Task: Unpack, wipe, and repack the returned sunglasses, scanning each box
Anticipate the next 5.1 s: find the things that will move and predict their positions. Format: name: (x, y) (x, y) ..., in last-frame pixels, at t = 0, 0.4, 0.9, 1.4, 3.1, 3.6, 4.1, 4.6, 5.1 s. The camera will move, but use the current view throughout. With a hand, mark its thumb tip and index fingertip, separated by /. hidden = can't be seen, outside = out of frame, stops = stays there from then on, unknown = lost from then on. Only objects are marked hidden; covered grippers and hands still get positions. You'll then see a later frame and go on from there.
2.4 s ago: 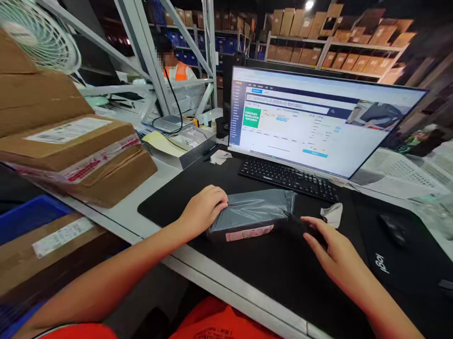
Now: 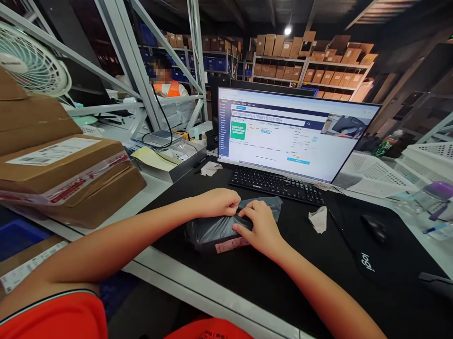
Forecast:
gray plastic mailer bag: (230, 226) (226, 227) (234, 231) (228, 242) (169, 183) (154, 168) (141, 156) (146, 162) (146, 162)
blue sunglasses box: hidden (239, 219) (241, 221) (230, 229) hidden (294, 234) (286, 238) (272, 234) (240, 199)
left hand: (231, 209)/(229, 211) (218, 192)/(216, 195) (230, 243)/(226, 244) (189, 263)/(186, 244) (133, 222)/(135, 212) unknown
right hand: (235, 224)/(239, 217) (253, 252)/(260, 252) (225, 269)/(236, 252) (254, 268)/(269, 264) unknown

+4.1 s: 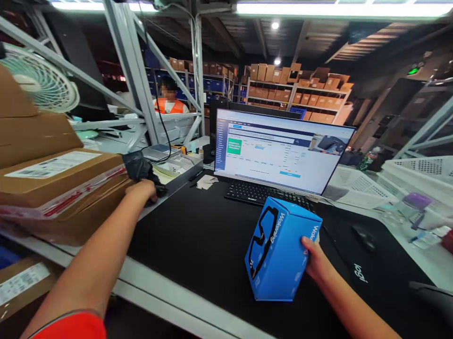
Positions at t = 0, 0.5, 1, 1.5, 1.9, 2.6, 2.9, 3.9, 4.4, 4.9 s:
blue sunglasses box: (281, 250) (268, 246) (236, 211) (241, 216) (244, 220) (251, 223) (255, 229) (260, 212) (251, 213) (234, 225)
black zippered glasses case: hidden hidden hidden hidden hidden hidden hidden hidden (249, 213) (246, 233)
crumpled white wiping cloth: (311, 229) (311, 229) (310, 228) (330, 210) (329, 219) (324, 218) stops
left hand: (177, 168)/(173, 167) (265, 256)/(255, 216) (227, 207)/(227, 210) (231, 212)/(231, 216) (238, 217)/(237, 214) (237, 230)/(252, 228) (243, 242)/(256, 246) (214, 198)/(221, 190) (194, 204)/(202, 187) (186, 203)/(198, 188)
right hand: (300, 234)/(285, 222) (287, 226)/(274, 220) (311, 225)/(317, 219) (333, 203)/(336, 204) (334, 205)/(337, 202) (276, 250)/(275, 199) (272, 264)/(270, 209) (286, 210)/(272, 212) (275, 215)/(266, 222) (270, 211)/(269, 206)

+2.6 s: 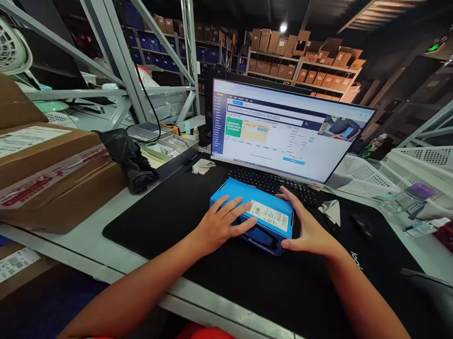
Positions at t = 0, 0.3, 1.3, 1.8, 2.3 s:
blue sunglasses box: (253, 215) (256, 220) (262, 202) (252, 204) (233, 218)
black zippered glasses case: hidden hidden hidden (250, 204) (248, 228)
left hand: (237, 221)/(254, 221) (243, 233)/(257, 239) (211, 188)/(219, 178) (188, 195)/(197, 174) (177, 194)/(193, 175)
right hand: (280, 245)/(280, 189) (274, 258)/(273, 199) (290, 201)/(274, 201) (278, 206)/(268, 213) (273, 203)/(272, 196)

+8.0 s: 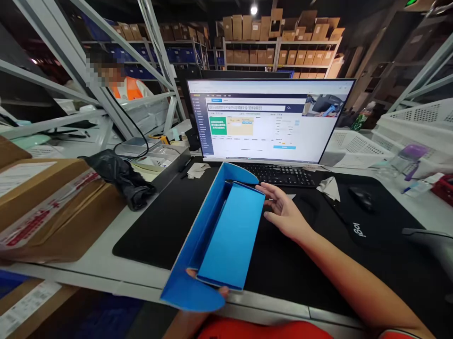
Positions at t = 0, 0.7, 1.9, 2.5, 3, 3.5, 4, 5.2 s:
blue sunglasses box: (223, 235) (193, 214) (195, 217) stops
black zippered glasses case: (306, 207) (306, 207) (302, 222) (261, 203) (254, 206) (256, 205) (251, 201) (270, 223)
left hand: (222, 272)/(204, 243) (169, 233)/(187, 223) (296, 263)/(279, 219) (227, 208)/(250, 196) (239, 199)/(257, 196) (241, 200)/(250, 196) (249, 203)/(239, 191) (284, 235)/(266, 209)
right hand: (262, 214)/(260, 185) (255, 244)/(239, 227) (306, 215)/(297, 197) (272, 217)/(285, 200) (278, 234)/(260, 218) (292, 236)/(293, 230) (280, 235)/(299, 253) (286, 186)/(283, 196)

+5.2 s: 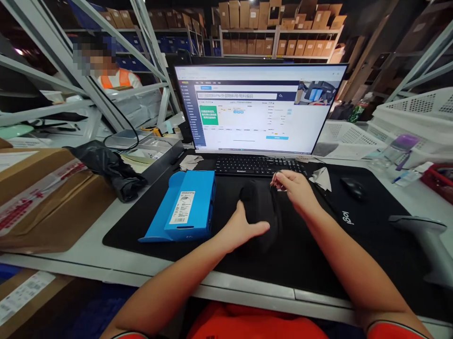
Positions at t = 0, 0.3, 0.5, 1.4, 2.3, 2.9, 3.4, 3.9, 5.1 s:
black zippered glasses case: (259, 212) (270, 215) (262, 211) (246, 200) (253, 199) (255, 201) (256, 203) (255, 203) (245, 196)
spare lenses in white sleeves: hidden hidden hidden hidden (260, 193) (263, 191) (263, 189) (263, 185) (289, 186)
gray pouch with blue drawstring: hidden hidden hidden (254, 185) (260, 198) (267, 203) (267, 204) (269, 203) (255, 192)
left hand: (269, 223)/(255, 198) (273, 246)/(266, 199) (266, 228)/(259, 196) (243, 200)/(241, 191) (259, 224)/(258, 198) (261, 221)/(255, 193) (262, 222)/(255, 193) (257, 217)/(251, 192) (244, 202)/(241, 189)
right hand: (273, 174)/(271, 185) (274, 180)/(272, 188) (286, 166)/(283, 174) (267, 202)/(253, 188) (256, 213)/(259, 191) (261, 208)/(265, 191) (265, 202)/(266, 194) (271, 198)/(268, 186) (298, 194)/(291, 188)

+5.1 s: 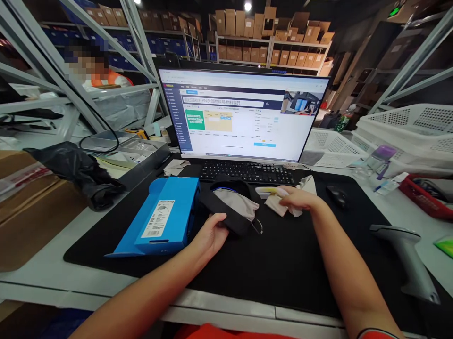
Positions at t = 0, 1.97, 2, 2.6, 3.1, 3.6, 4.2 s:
spare lenses in white sleeves: (275, 195) (257, 198) stops
gray pouch with blue drawstring: (238, 202) (296, 209) (296, 213) (273, 242) stops
small black and white product card: hidden (243, 216) (243, 216) (237, 222) (243, 205) (265, 188) (239, 202)
left hand: (226, 212)/(225, 198) (231, 226)/(234, 203) (230, 225)/(233, 203) (229, 229)/(231, 214) (227, 223)/(219, 203) (220, 208)/(224, 207) (219, 208)/(226, 200)
right hand: (283, 203)/(276, 197) (307, 205)/(291, 196) (306, 208)/(290, 201) (251, 220)/(240, 215) (247, 212)/(248, 206) (273, 195)/(271, 192) (257, 217)/(250, 217)

